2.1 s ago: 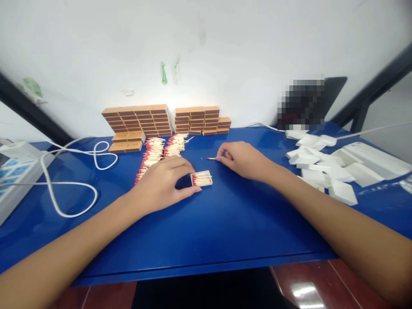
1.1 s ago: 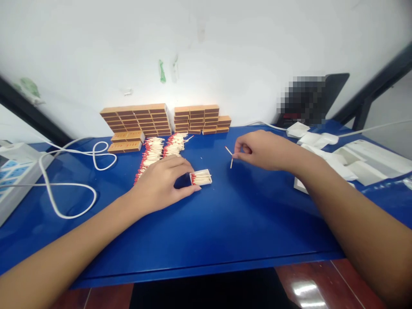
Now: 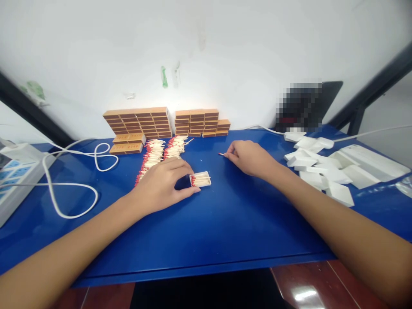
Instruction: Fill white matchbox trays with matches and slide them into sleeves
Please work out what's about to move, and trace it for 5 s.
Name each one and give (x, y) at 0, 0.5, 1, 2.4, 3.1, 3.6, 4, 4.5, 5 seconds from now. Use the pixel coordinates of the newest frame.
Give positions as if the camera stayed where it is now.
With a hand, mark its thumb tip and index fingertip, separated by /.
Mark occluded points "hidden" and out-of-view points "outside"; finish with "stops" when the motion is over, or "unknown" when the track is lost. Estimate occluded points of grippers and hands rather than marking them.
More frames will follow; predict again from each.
white matchbox tray filled with matches: (201, 179) (200, 179) (201, 179) (200, 179) (174, 147) (182, 155) (191, 166) (194, 170) (197, 175)
red-tipped match: (223, 155) (199, 176) hidden hidden hidden hidden hidden hidden hidden
small bunch of matches: hidden hidden hidden hidden hidden (192, 173) (209, 162) (199, 168) (197, 170)
left hand: (199, 188)/(195, 178) (199, 188)/(194, 177) (198, 188)/(194, 178) (197, 186)/(194, 176) (174, 154)/(170, 147) (182, 163)/(178, 155) (190, 173)/(184, 167) (193, 177)/(189, 169) (196, 183)/(192, 174)
right hand: (228, 153)/(229, 158) (206, 176)/(206, 179) (207, 176)/(211, 179) (209, 174)/(198, 180) (174, 174)/(180, 173) (199, 174)/(203, 177) (215, 164)/(219, 168) (205, 165)/(209, 169) (204, 170)/(205, 172)

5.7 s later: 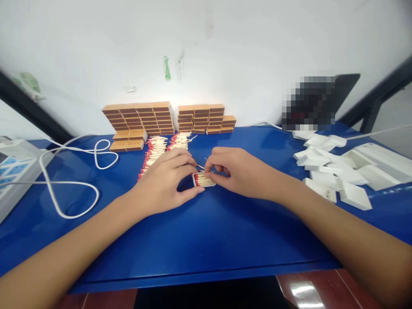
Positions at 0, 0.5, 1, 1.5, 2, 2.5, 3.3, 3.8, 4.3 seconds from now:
white matchbox tray filled with matches: (204, 180) (205, 185) (204, 186) (203, 179) (192, 158) (189, 154) (192, 154) (190, 159) hidden
orange matchbox sleeve: (229, 118) (229, 118) (229, 118) (229, 118) (238, 109) (206, 147) (208, 147) (199, 153) (195, 172)
left hand: (203, 188)/(199, 178) (203, 193)/(201, 182) (202, 195)/(200, 182) (201, 187)/(198, 176) (190, 165)/(184, 158) (189, 162)/(182, 155) (190, 167)/(186, 149) (195, 171)/(190, 147) (204, 192)/(196, 155)
right hand: (208, 174)/(209, 178) (207, 178)/(212, 178) (206, 178)/(209, 178) (234, 118)/(239, 124) (241, 109)/(245, 117) (207, 142)/(217, 154) (207, 144)/(214, 151) (205, 149)/(196, 145) (198, 164)/(180, 161)

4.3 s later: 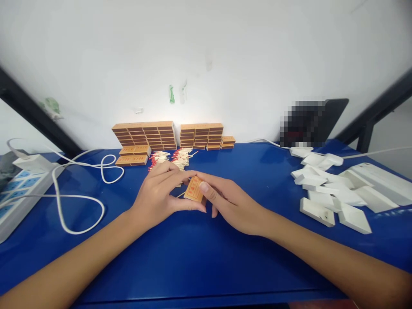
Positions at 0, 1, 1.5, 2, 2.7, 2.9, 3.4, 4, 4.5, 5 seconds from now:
orange matchbox sleeve: (196, 190) (125, 146) stops
left hand: (204, 209)/(197, 173) (121, 150)/(118, 144) (127, 149)/(117, 143) unknown
right hand: (199, 183)/(183, 177) (214, 162)/(215, 169) (214, 163)/(218, 172) (214, 164)/(217, 172) (225, 154)/(229, 162) (240, 144)/(242, 151) (295, 155)/(306, 159) (296, 143)/(304, 145) (293, 148)/(300, 150) (292, 148)/(304, 150)

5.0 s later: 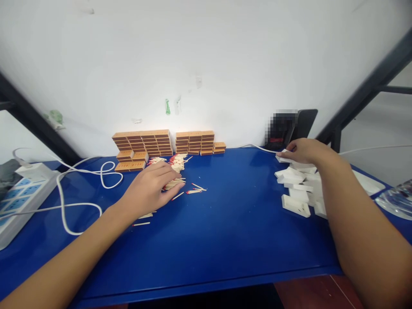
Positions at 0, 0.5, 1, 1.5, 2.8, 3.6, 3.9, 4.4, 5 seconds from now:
white matchbox tray: (284, 157) (292, 157) (248, 146) (198, 184) (186, 171) (190, 178) (194, 183) (189, 176) (189, 177)
red-tipped match: (198, 186) (198, 186) (198, 186) hidden (197, 186) (205, 178) (197, 187) hidden hidden
left hand: (183, 183)/(184, 181) (183, 182)/(184, 182) (185, 185)/(185, 179) (196, 193)/(195, 184) (184, 179)/(181, 169) (186, 187)/(185, 175) (191, 191)/(193, 179) (186, 185)/(188, 173) (185, 186)/(185, 174)
right hand: (276, 153)/(287, 154) (285, 150)/(289, 153) (252, 139)/(249, 143) (204, 177)/(203, 182) (203, 188)/(201, 185) (210, 176)/(212, 180) (204, 184)/(204, 186) (199, 187)/(201, 190) (203, 191)/(205, 196)

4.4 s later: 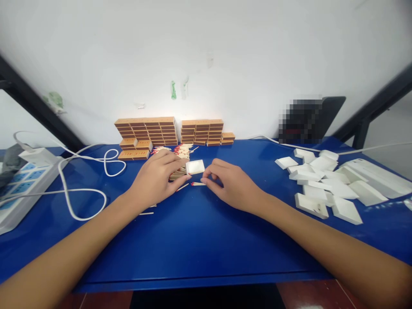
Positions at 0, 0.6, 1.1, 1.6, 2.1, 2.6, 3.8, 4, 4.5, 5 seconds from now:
white matchbox tray: (195, 167) (195, 168) (199, 175) (190, 163) (186, 157) (189, 165) (181, 152) (187, 162) (193, 166) (182, 153)
red-tipped match: hidden (200, 183) (200, 183) (197, 184) (183, 189) (190, 177) hidden hidden hidden hidden
red-tipped match: (182, 187) (182, 187) (182, 187) (182, 187) (182, 188) (190, 177) hidden hidden hidden hidden
red-tipped match: hidden hidden hidden hidden hidden hidden (176, 182) (189, 171) (194, 165) hidden
left hand: (191, 176)/(192, 164) (190, 177)/(190, 165) (194, 182)/(197, 171) (186, 171)/(185, 160) (182, 166)/(179, 156) (186, 173)/(186, 161) (177, 161)/(177, 150) (182, 167)/(181, 157) (190, 175)/(191, 161) (179, 160)/(178, 149)
right hand: (205, 178)/(206, 182) (208, 183)/(210, 188) (208, 177)/(208, 179) (205, 183)/(207, 185) (186, 186)/(188, 186) (195, 175)/(198, 179) (183, 181)/(184, 183) (194, 172)/(195, 175) (200, 162)/(200, 165) (184, 182)/(184, 182)

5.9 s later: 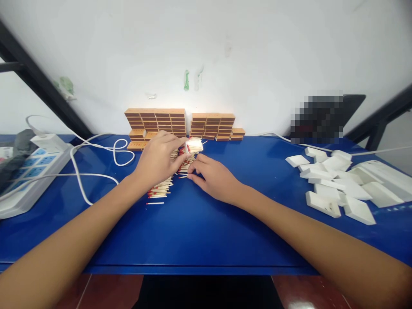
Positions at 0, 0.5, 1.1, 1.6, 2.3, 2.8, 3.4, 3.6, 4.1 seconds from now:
white matchbox tray: (194, 146) (195, 151) (200, 155) (200, 155) (204, 158) (195, 144) (193, 146) (197, 153) (201, 156)
red-tipped match: (183, 177) (193, 165) (201, 155) hidden hidden hidden hidden hidden hidden
red-tipped match: hidden hidden hidden hidden hidden hidden (185, 176) (196, 158) (201, 154)
left hand: (191, 153)/(190, 143) (192, 158)/(190, 149) (195, 162)/(195, 150) (197, 163)/(197, 151) (202, 166)/(203, 153) (193, 152)/(191, 143) (190, 153)/(189, 143) (194, 159)/(192, 151) (199, 163)/(197, 152)
right hand: (191, 174)/(190, 176) (202, 163)/(202, 166) (211, 152)/(211, 155) (213, 152)/(212, 155) (212, 154)/(210, 157) (198, 167)/(197, 168) (194, 171)/(195, 174) (204, 158)/(204, 160) (208, 153)/(207, 156)

